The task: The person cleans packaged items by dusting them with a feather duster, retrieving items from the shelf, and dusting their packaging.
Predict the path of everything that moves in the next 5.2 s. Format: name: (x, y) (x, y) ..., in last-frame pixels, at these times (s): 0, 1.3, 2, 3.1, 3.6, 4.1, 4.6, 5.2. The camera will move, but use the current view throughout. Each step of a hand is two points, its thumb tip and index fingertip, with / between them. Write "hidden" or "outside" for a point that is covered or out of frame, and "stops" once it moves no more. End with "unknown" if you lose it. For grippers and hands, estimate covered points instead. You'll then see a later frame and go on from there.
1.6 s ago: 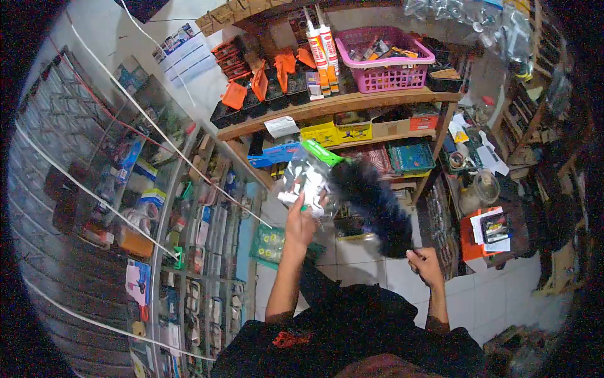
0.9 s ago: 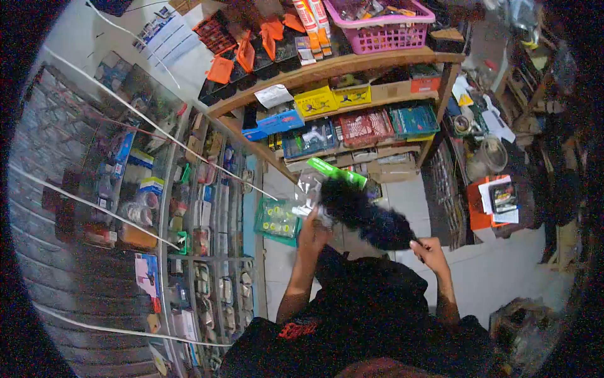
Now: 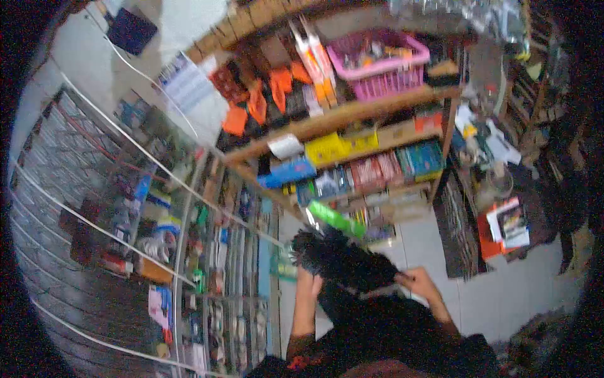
black feather duster: (344, 262) (369, 214) (363, 223) (377, 205) (374, 202) (378, 196) (371, 198) (377, 198)
clear packet with green header and white fitting: (328, 230) (321, 207) (353, 189) (327, 202) (328, 203) (329, 201) (325, 205) (323, 200)
left hand: (317, 262)/(312, 250) (331, 221)/(322, 207) (338, 218)/(328, 203) (340, 200)/(334, 183) (341, 206)/(332, 190) (340, 209)/(329, 192) (334, 210)/(325, 193) (325, 213)/(318, 195)
right hand: (397, 277)/(402, 284) (414, 258)/(418, 264) (417, 256)/(423, 268) (413, 260)/(415, 266) (410, 259)/(413, 266) (410, 254)/(417, 268) stops

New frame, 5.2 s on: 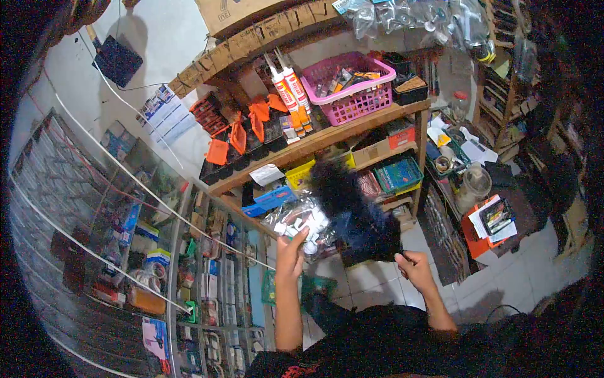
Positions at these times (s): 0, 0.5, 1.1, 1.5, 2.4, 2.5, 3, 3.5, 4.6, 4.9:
black feather duster: (355, 214) (347, 221) (357, 208) (359, 208) (366, 224) (351, 248) (348, 254) (348, 246) (357, 191) (368, 178)
clear packet with green header and white fitting: (304, 219) (298, 222) (310, 214) (308, 211) (301, 209) (305, 206) (302, 207) (299, 207) (323, 230) (334, 241)
left hand: (307, 231)/(298, 215) (305, 229)/(299, 212) (311, 226)/(303, 209) (304, 223)/(298, 207) (286, 218)/(294, 205) (283, 217)/(292, 205) (269, 220)/(287, 206) (256, 230)/(288, 207) (290, 249)/(316, 230) (307, 264)/(330, 260)
right hand: (396, 258)/(403, 270) (395, 263)/(400, 273) (393, 258)/(398, 269) (395, 257)/(401, 269) (402, 265)/(407, 273) (404, 266)/(406, 272) (402, 269)/(413, 276) (399, 272)/(405, 278) (363, 263)/(368, 249) (379, 247)/(381, 240)

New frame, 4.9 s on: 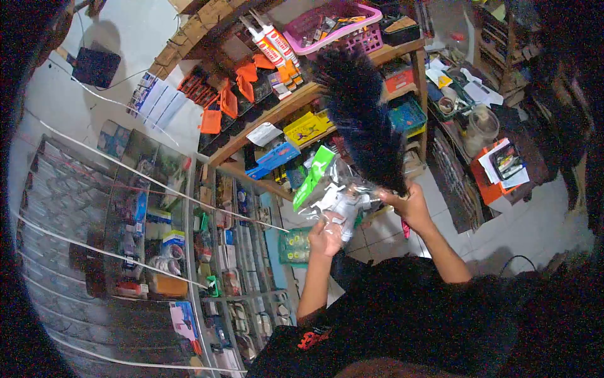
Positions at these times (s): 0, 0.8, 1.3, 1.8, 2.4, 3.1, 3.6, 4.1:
black feather duster: (363, 121) (337, 209) (348, 184) (343, 196) (350, 183) (336, 219) (340, 220) (351, 183)
clear packet with green header and white fitting: (335, 192) (291, 174) (281, 184) (279, 181) (280, 180) (285, 175) (297, 176) (291, 185)
left hand: (310, 219)/(334, 212) (263, 197)/(285, 173) (256, 200)/(278, 175) (256, 197)/(272, 177) (256, 201)/(276, 177) (257, 201)/(279, 176) (266, 200)/(290, 181) (267, 200)/(290, 184)
right hand: (384, 194)/(386, 186) (401, 228)/(398, 224) (399, 227)/(396, 223) (398, 229)/(397, 230) (401, 227)/(401, 229) (400, 230)/(404, 235) (403, 231)/(414, 239) (403, 228)/(412, 237)

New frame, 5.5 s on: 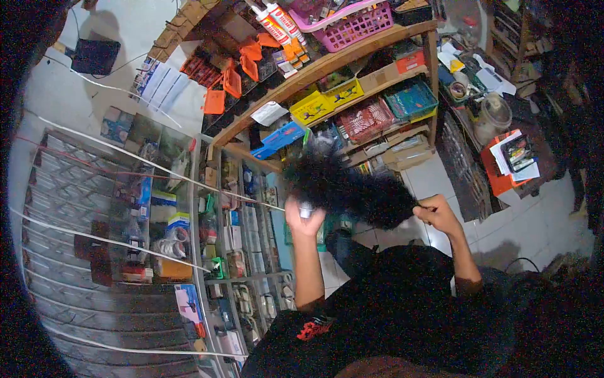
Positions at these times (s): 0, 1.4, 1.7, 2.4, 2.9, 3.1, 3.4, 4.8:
black feather duster: (349, 189) (387, 154) (396, 112) (330, 144) (309, 185) (334, 144) (340, 185) (340, 180)
clear packet with green header and white fitting: (310, 180) (327, 197) (341, 188) (375, 200) (372, 177) (330, 183) (312, 151) (314, 197)
left hand: (291, 186)/(302, 174) (297, 187)/(312, 179) (309, 182)/(326, 180) (355, 189)/(369, 186) (371, 196)/(385, 193) (339, 181)/(357, 173) (341, 163)/(349, 145) (306, 205)/(303, 189)
right hand: (413, 215)/(422, 220) (453, 191)/(460, 196) (431, 186)/(432, 189) (387, 189)/(386, 178) (369, 205)/(373, 192) (393, 182)/(390, 181) (405, 207)/(401, 204) (394, 215)/(393, 207)

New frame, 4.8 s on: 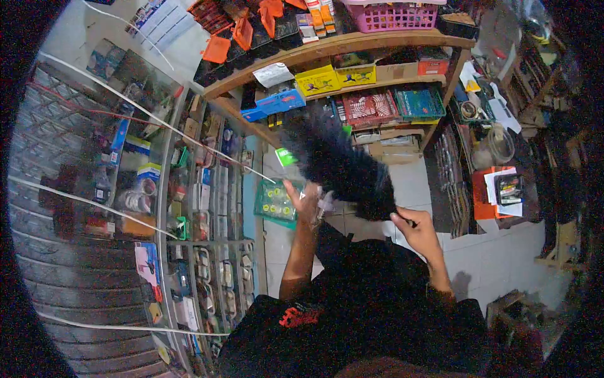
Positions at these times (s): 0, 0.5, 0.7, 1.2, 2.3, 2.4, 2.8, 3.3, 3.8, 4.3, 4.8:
black feather duster: (344, 168) (347, 165) (364, 156) (365, 177) (364, 185) (369, 176) (363, 191) (355, 187) (358, 182) (349, 187) (342, 184)
clear packet with green header and white fitting: (310, 180) (303, 182) (311, 179) (304, 178) (300, 181) (299, 179) (298, 177) (294, 173) (296, 174) (296, 175) (297, 180)
left hand: (300, 186)/(299, 168) (305, 185)/(277, 166) (306, 185)/(276, 162) (274, 174)/(299, 160) (262, 180)/(309, 163) (262, 182)/(307, 168) (261, 178)/(294, 158) (276, 185)/(289, 152) (261, 181)/(294, 154) (261, 177)/(294, 157) (269, 180)/(294, 159)
right hand: (393, 220)/(392, 211) (408, 212)/(408, 207) (420, 211)/(421, 204) (427, 214)/(427, 209) (422, 222)/(426, 228) (422, 216)/(424, 222) (422, 223)/(423, 224) (414, 223)/(412, 222) (411, 221)/(415, 224) (406, 230)/(406, 225) (399, 229)/(398, 224)

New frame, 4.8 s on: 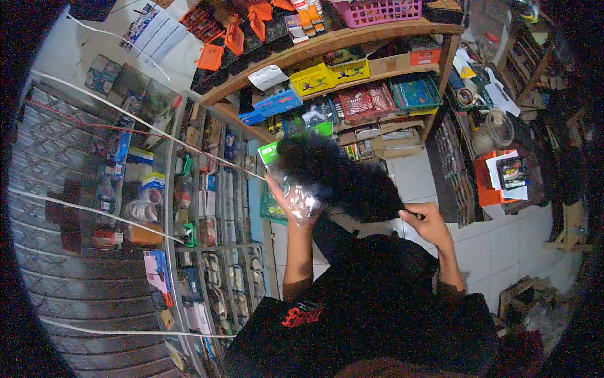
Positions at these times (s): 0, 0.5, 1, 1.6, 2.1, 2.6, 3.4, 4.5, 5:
black feather duster: (340, 178) (333, 187) (337, 187) (324, 232) (318, 225) (330, 207) (338, 172) (310, 206) (323, 192)
clear packet with green header and white fitting: (294, 176) (294, 168) (289, 166) (287, 165) (276, 163) (280, 155) (259, 168) (282, 148) (269, 150)
left hand: (267, 177)/(290, 155) (269, 177)/(291, 156) (261, 181)/(281, 157) (256, 178)/(278, 146) (264, 167)/(274, 148) (250, 178)/(275, 142) (270, 195)/(240, 175) (272, 168)/(275, 139) (245, 181)/(269, 136)
right hand: (401, 218)/(399, 213) (398, 222)/(396, 218) (401, 224)/(398, 221) (392, 231)/(389, 227) (383, 234)/(384, 232) (397, 223)/(399, 227) (406, 206)/(420, 217) (386, 215)/(395, 222) (396, 214)/(407, 227)

